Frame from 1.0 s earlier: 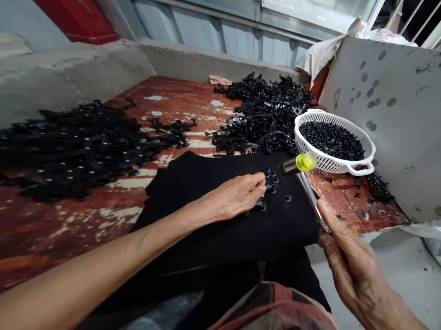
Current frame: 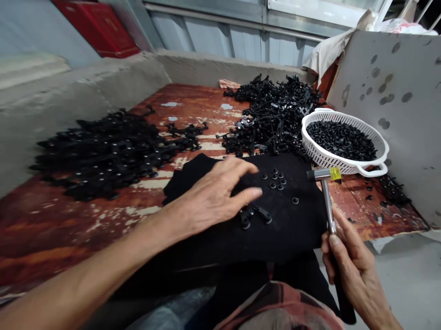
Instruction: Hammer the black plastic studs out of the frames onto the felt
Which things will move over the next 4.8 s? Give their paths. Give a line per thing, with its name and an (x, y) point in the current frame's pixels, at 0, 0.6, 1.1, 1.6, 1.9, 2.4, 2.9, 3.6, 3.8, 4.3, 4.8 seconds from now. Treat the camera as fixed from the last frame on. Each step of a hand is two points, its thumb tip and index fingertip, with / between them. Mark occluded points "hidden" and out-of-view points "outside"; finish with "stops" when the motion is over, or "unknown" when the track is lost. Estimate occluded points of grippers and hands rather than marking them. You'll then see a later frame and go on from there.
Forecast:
black hinged plastic frame: (249, 207) (244, 213) (276, 213) (278, 212) (279, 212) (287, 206) (292, 203) stops
left hand: (256, 192)/(255, 183) (251, 205)/(248, 205) (285, 206)/(283, 214) (287, 207)/(282, 213) (289, 206)/(282, 213) (289, 206)/(280, 216) (292, 209)/(282, 218) (288, 207)/(280, 218) stops
right hand: (333, 235)/(335, 209) (331, 230)/(331, 207) (330, 230)/(328, 208) (331, 230)/(329, 207) (330, 231)/(328, 208) stops

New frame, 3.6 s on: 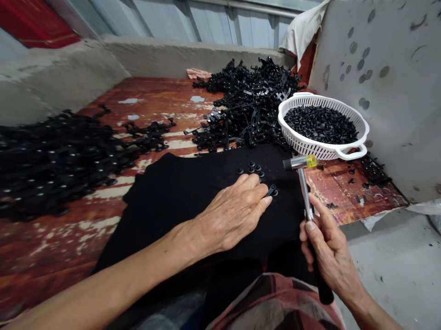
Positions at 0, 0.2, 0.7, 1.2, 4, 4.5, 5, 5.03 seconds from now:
small hammer with yellow tip: (309, 214) (309, 214) (309, 214) hidden hidden (298, 220) stops
black hinged plastic frame: hidden hidden hidden hidden (198, 106) (201, 138) (202, 188) (205, 194)
left hand: (264, 200)/(258, 213) (267, 200)/(259, 211) (267, 202)/(259, 212) (266, 202)/(262, 210) (215, 113)/(217, 102) (200, 133)/(193, 130) (201, 185)/(206, 178) (205, 191)/(209, 186)

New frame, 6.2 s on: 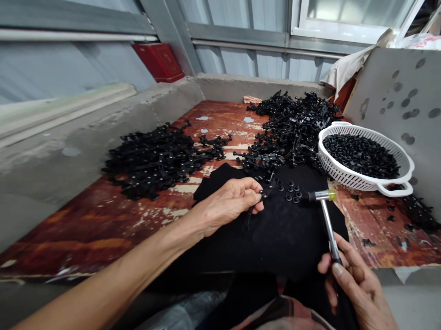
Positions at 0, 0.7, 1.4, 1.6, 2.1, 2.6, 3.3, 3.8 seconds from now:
small hammer with yellow tip: (334, 249) (331, 249) (316, 256) (321, 256) (328, 257) (319, 253) (319, 247) (314, 246)
black hinged plastic frame: (258, 199) (273, 216) (276, 221) (276, 221) (275, 214) (279, 208) (282, 204) (281, 198)
left hand: (265, 197)/(261, 197) (285, 217)/(281, 216) (278, 221)/(273, 235) (277, 218)/(271, 229) (278, 209)/(267, 226) (278, 208)/(261, 225) (279, 208)/(270, 219) (278, 200)/(271, 214)
right hand: (334, 259)/(329, 235) (333, 263)/(324, 235) (319, 274)/(308, 241) (324, 275)/(311, 243) (330, 273)/(318, 242) (322, 267)/(310, 238) (321, 259)/(311, 233) (315, 257)/(307, 232)

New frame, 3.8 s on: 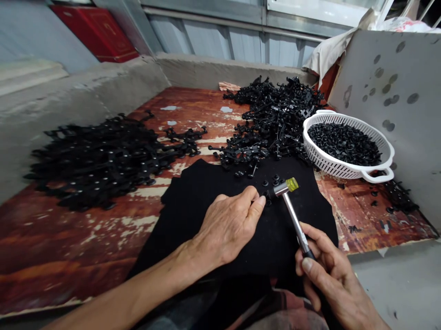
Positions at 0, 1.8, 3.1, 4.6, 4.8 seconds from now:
small hammer with yellow tip: (302, 241) (313, 247) hidden (319, 226) (308, 213)
black hinged plastic frame: (265, 194) hidden (256, 181) (259, 182) (259, 183)
left hand: (262, 197)/(255, 212) (262, 206)/(260, 206) (262, 185)/(249, 182) stops
right hand: (303, 253)/(295, 227) (318, 270)/(299, 234) unknown

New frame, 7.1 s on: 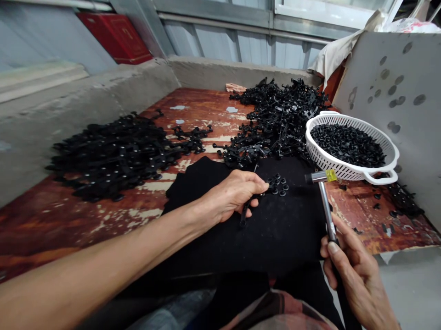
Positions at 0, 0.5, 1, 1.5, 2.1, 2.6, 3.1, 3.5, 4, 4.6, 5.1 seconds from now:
small hammer with yellow tip: (331, 228) (330, 228) (319, 228) (311, 219) (321, 223) (305, 214) (322, 222) (331, 228) (312, 218) (332, 233) (325, 233)
black hinged plastic frame: (254, 198) (254, 199) (254, 196) (254, 198) (255, 197) (255, 198) (255, 198) (255, 198) (256, 199) (251, 222) (242, 220)
left hand: (268, 187)/(265, 191) (268, 187)/(265, 191) (268, 188)/(266, 192) (268, 189)/(264, 195) (267, 188)/(265, 193) (266, 189)/(264, 194) (267, 189)/(263, 195) (267, 188)/(263, 194) (268, 191)/(264, 195) (262, 206)/(258, 205) (230, 216)/(224, 231)
right hand: (331, 242)/(330, 215) (330, 241)/(329, 215) (319, 248)/(318, 209) (320, 242)/(309, 203) (323, 242)/(317, 201) (319, 240)/(306, 202) (324, 242)/(318, 201) (323, 242)/(319, 200) (322, 242)/(308, 203) (330, 242)/(326, 215) (325, 242)/(321, 222)

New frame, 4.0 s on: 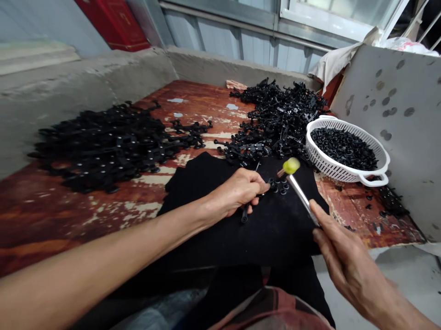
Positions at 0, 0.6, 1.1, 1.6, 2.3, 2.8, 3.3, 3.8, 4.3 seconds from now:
small hammer with yellow tip: (312, 214) (329, 229) (322, 229) (322, 229) (322, 231) (323, 231) (323, 231) (323, 231) (308, 212)
black hinged plastic frame: (256, 196) (253, 217) (244, 215) (248, 206) (259, 201) (258, 193) stops
left hand: (268, 188)/(265, 192) (265, 202)/(260, 201) (233, 211)/(225, 226) (256, 198)/(240, 203) (279, 193)/(265, 195) (273, 185)/(263, 191) stops
right hand: (320, 237)/(310, 199) (327, 237)/(323, 213) (322, 238)/(317, 220) (320, 234)/(314, 219) (320, 236)/(314, 221) (321, 237)/(315, 222) (321, 236)/(314, 221) (321, 237)/(314, 221) (322, 242)/(312, 204)

